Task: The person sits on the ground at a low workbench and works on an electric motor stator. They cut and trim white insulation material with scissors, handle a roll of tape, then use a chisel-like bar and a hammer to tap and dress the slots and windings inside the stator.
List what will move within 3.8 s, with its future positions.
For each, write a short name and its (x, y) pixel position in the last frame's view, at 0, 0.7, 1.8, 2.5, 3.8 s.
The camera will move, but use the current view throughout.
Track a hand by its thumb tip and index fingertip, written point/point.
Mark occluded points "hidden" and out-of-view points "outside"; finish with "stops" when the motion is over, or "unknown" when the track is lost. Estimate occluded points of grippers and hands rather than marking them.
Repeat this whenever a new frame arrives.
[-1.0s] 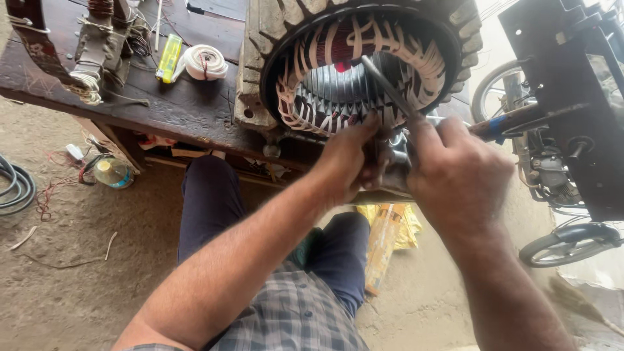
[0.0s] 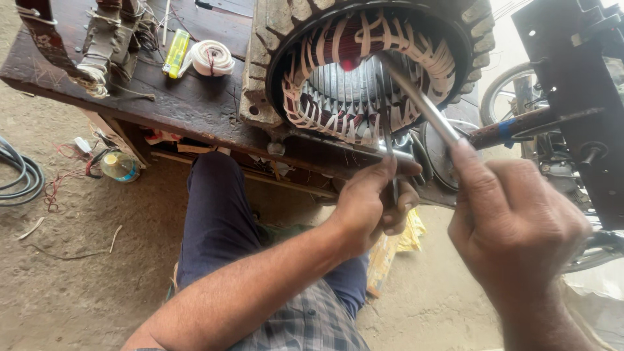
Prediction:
metal-handled hammer with red tip: (435, 118) (438, 98) (432, 90) (439, 108) (427, 92)
chisel-like metal bar: (388, 144) (381, 108) (390, 103) (399, 133) (392, 98)
left hand: (384, 153)/(417, 171) (378, 113)/(406, 128) (385, 109)/(415, 128) (393, 137)/(427, 157) (392, 102)/(429, 118)
right hand: (465, 163)/(457, 140) (456, 135)/(448, 118) (460, 125)/(450, 109) (483, 148)/(469, 137) (470, 119)/(445, 108)

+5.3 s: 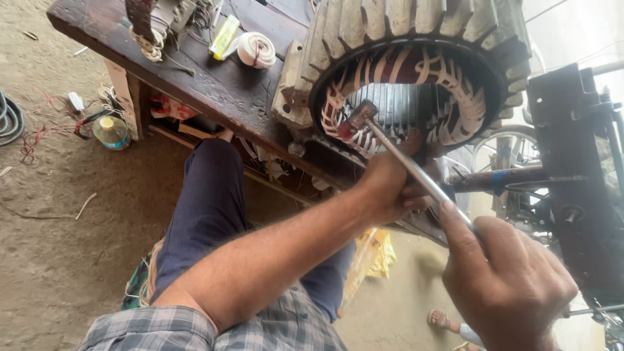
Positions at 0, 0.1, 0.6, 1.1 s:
metal-handled hammer with red tip: (419, 175) (427, 160) (451, 137) (453, 156)
chisel-like metal bar: (422, 131) (420, 127) (429, 137) (429, 162)
left hand: (409, 139)/(438, 154) (414, 143)/(441, 153) (420, 140)/(450, 160) (420, 171)/(448, 198)
right hand: (470, 216)/(447, 204) (479, 207)/(456, 197) (490, 181)/(470, 161) (487, 198)/(471, 182)

